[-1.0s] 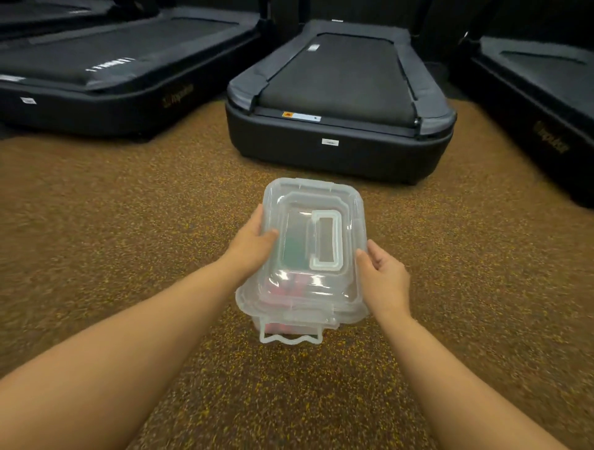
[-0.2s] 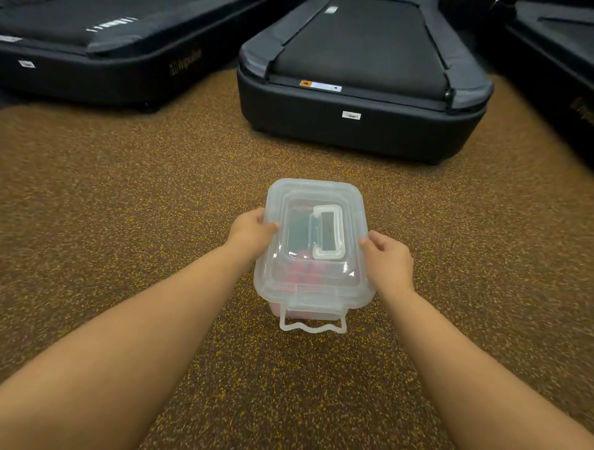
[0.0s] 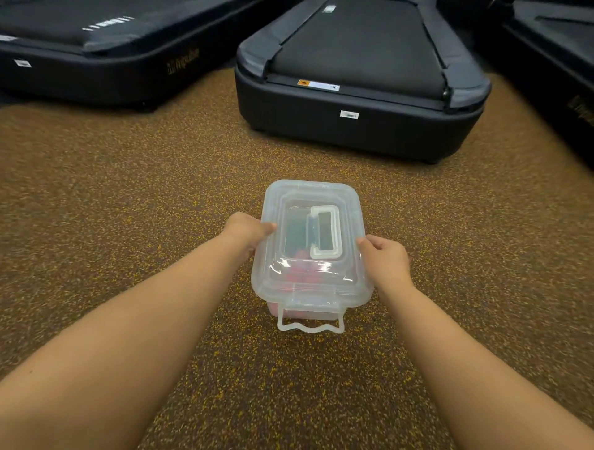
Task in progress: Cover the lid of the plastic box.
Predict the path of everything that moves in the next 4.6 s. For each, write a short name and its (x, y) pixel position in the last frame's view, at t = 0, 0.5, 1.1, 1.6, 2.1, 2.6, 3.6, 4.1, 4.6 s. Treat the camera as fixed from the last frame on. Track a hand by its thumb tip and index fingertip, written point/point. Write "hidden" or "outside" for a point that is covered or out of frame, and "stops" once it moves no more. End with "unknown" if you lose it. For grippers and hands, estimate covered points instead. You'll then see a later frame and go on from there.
clear plastic lid with white handle: (312, 241) (315, 247) (318, 250) (320, 251) (316, 247) (314, 252) (320, 253) (319, 252) (317, 246)
left hand: (276, 226)/(270, 231) (279, 226)/(270, 230) (288, 349)/(304, 284) (293, 311)/(314, 278) (316, 253)/(312, 221) (317, 188)/(313, 177) (335, 193)/(317, 172) (332, 190)/(317, 181) (326, 248)/(332, 227)
right hand: (362, 241)/(357, 257) (366, 249)/(358, 251) (327, 344)/(336, 288) (330, 324)/(334, 290) (345, 262)/(340, 247) (353, 198)/(357, 187) (335, 190)/(338, 182) (342, 190)/(343, 181) (361, 250)/(361, 225)

